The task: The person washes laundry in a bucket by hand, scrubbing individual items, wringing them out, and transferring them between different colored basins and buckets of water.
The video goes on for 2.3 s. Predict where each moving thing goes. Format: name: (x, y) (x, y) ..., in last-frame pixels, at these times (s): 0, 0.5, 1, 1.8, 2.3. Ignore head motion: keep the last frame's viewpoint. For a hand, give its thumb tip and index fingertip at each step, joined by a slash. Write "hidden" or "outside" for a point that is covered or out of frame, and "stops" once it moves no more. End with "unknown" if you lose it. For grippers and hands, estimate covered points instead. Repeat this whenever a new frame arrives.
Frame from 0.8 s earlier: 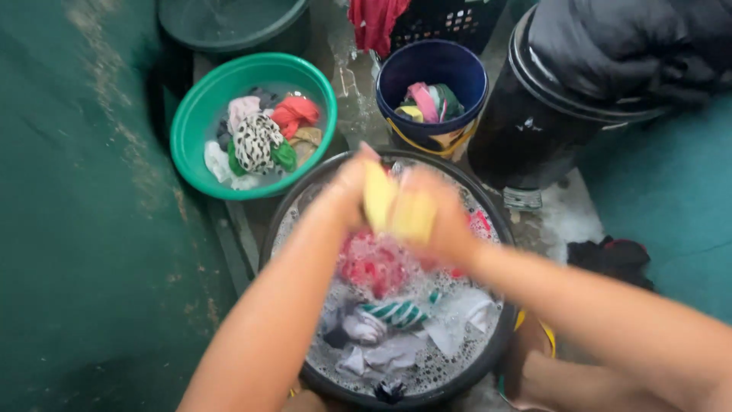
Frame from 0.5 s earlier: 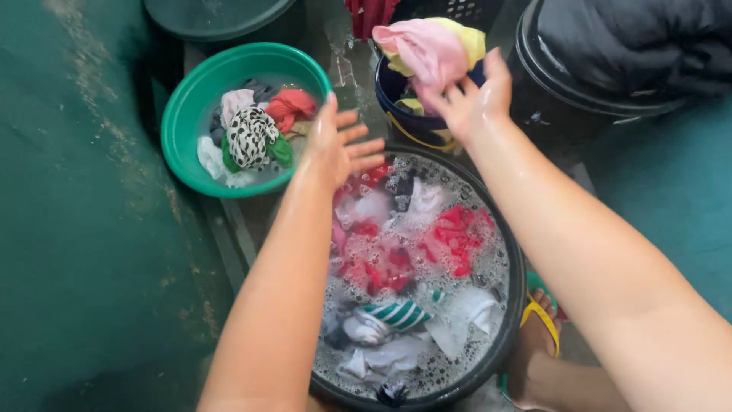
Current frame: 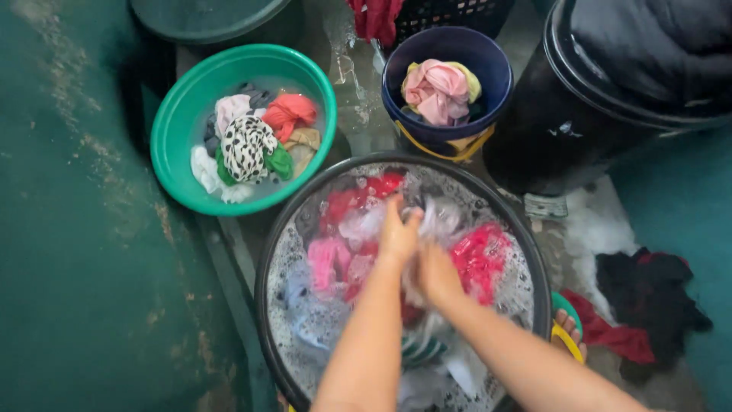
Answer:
white garment with dark band: (432, 223) (408, 254) (463, 233) (398, 260) hidden
green and white striped garment: (421, 347) (421, 347) (421, 347) (436, 330) outside
left hand: (417, 211)/(401, 195) (377, 228)/(381, 231) (474, 11)/(434, 80) (426, 319)/(422, 319) (563, 265)/(545, 285)
right hand: (415, 256)/(418, 243) (428, 258)/(430, 227) (533, 127)/(559, 89) (435, 291)/(437, 274) (441, 229)/(418, 220)

